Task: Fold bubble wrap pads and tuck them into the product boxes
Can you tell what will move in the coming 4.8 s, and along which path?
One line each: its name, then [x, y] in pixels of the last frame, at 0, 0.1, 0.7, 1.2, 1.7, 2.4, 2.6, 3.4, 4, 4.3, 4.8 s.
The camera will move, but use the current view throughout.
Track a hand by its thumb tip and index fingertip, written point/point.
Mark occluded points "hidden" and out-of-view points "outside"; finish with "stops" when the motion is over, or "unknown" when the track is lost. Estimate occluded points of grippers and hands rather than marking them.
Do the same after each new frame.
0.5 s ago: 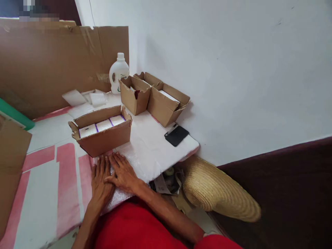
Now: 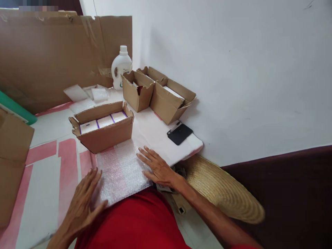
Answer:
bubble wrap sheet: [122, 173] [123, 175] [121, 179] [118, 169] [117, 165] [122, 165] [122, 162] [132, 175] [133, 169] [134, 167] [133, 171]
left hand: [103, 196]/[100, 174] [104, 206]/[106, 182] [94, 199]/[102, 190] [99, 177]/[98, 178] [111, 185]/[112, 175] [109, 182]/[115, 173] [109, 180]/[116, 175] [116, 192]/[124, 188] [124, 176]/[120, 167] [127, 183]/[132, 175] [122, 169]/[123, 163]
right hand: [142, 173]/[137, 156] [143, 188]/[136, 164] [145, 174]/[140, 173] [139, 164]/[140, 168] [139, 162]/[140, 166] [131, 177]/[133, 159] [121, 180]/[119, 172] [141, 187]/[136, 183] [143, 178]/[143, 178] [144, 177]/[143, 171] [141, 172]/[142, 171]

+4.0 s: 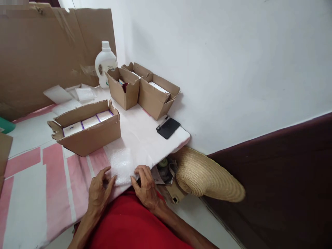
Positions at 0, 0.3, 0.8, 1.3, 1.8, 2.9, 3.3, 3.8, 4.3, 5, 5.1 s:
bubble wrap sheet: [122, 168] [123, 167] [120, 171] [122, 171] [121, 165] [92, 126] [92, 127] outside stops
cardboard box of white and purple packs: [88, 129] [88, 129] [88, 129] [88, 129] [88, 129] [88, 129] [88, 129] [88, 132] [96, 137] [43, 145] [25, 145]
left hand: [114, 177]/[110, 168] [118, 183]/[122, 174] [112, 169]/[112, 163] [126, 179]/[124, 163] [114, 176]/[121, 163] unknown
right hand: [134, 176]/[134, 176] [135, 175]/[133, 169] [131, 170]/[132, 169] [125, 170]/[123, 155] [125, 169]/[122, 162] [92, 122]/[93, 125] [95, 130]/[88, 124] [114, 135]/[117, 121] [123, 147]/[126, 130] [75, 135]/[76, 126] [59, 131]/[57, 124]

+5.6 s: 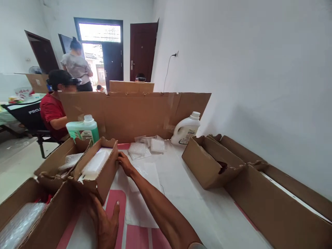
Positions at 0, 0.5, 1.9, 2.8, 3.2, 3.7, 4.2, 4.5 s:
long bubble wrap sheet: [145, 192] [149, 188] [152, 206] outside outside outside outside outside
cardboard box with colorful packets: [210, 162] [210, 162] hidden [177, 206] [183, 207] stops
left hand: [117, 199]/[90, 192] [132, 211]/[118, 192] [144, 205]/[140, 201] outside outside outside outside outside
right hand: [117, 160]/[113, 154] [131, 181]/[133, 167] unknown

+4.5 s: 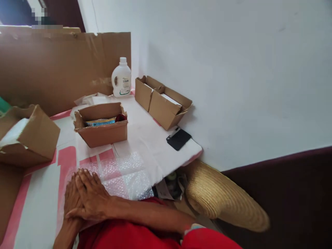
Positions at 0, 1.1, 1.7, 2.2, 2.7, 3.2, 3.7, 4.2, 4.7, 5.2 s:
long bubble wrap sheet: [110, 181] [114, 184] [112, 197] [107, 190] [106, 183] [106, 181] [108, 182] [108, 182] [111, 179] [117, 178]
left hand: [90, 191]/[86, 173] [97, 198]/[91, 177] [68, 235]/[77, 211] [70, 219]/[70, 213] [73, 203]/[68, 209] [96, 200]/[93, 187] [113, 206]/[114, 188] [114, 200]/[116, 184] [116, 201]/[117, 184] [99, 220]/[98, 204]
right hand: [65, 217]/[76, 177] [137, 167]/[134, 152] [151, 186]/[143, 176] [148, 173]/[145, 175] [146, 169]/[147, 172] [146, 168]/[147, 168] [103, 216]/[104, 185] [140, 178]/[143, 160] [135, 175]/[136, 177] [133, 175]/[134, 173]

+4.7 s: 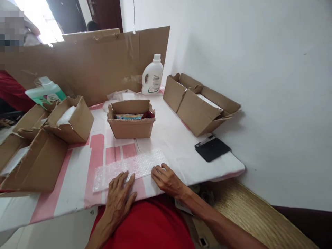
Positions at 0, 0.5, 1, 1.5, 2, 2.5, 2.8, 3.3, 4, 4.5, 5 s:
long bubble wrap sheet: [131, 169] [136, 170] [136, 170] [141, 171] [150, 166] [153, 165] [155, 168] [160, 164] [160, 172] [159, 167] [161, 145]
left hand: [132, 190]/[135, 175] [116, 201]/[117, 187] [107, 194]/[116, 188] [122, 193]/[120, 172] [140, 176]/[137, 166] [142, 186]/[149, 182] [140, 186]/[149, 184] [155, 160]/[160, 150] [160, 185]/[164, 171] [157, 187]/[165, 174] [139, 166]/[133, 150]
right hand: [154, 173]/[154, 175] [152, 172]/[152, 170] [128, 188]/[132, 183] [138, 186]/[141, 193] [155, 177]/[158, 169] [157, 179]/[161, 166] [166, 181]/[157, 170] [167, 172]/[167, 167] [159, 162]/[159, 157] [159, 158]/[165, 157] [169, 140]/[165, 138]

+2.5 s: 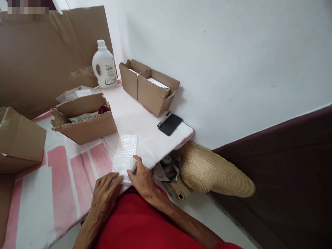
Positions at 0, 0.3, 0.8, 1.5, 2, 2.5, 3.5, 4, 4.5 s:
long bubble wrap sheet: [125, 159] [127, 161] [128, 156] [133, 162] [132, 158] [118, 139] [82, 117] outside outside
cardboard box with colorful packets: [85, 119] [85, 119] [85, 119] [85, 119] [85, 119] [85, 119] [85, 119] [87, 124] [123, 121]
left hand: [117, 184]/[123, 177] [115, 185]/[123, 179] [120, 155]/[121, 144] [135, 174]/[136, 160] [133, 177]/[136, 163] [107, 167]/[94, 154] [89, 117]/[84, 128] [50, 134]/[66, 124] unknown
right hand: [131, 170]/[132, 157] [138, 169]/[128, 162] [137, 160]/[136, 156] [129, 154]/[128, 149] [129, 150]/[134, 147] [123, 132]/[122, 131] [83, 113]/[83, 112] [118, 102]/[112, 108] [145, 111]/[136, 109]

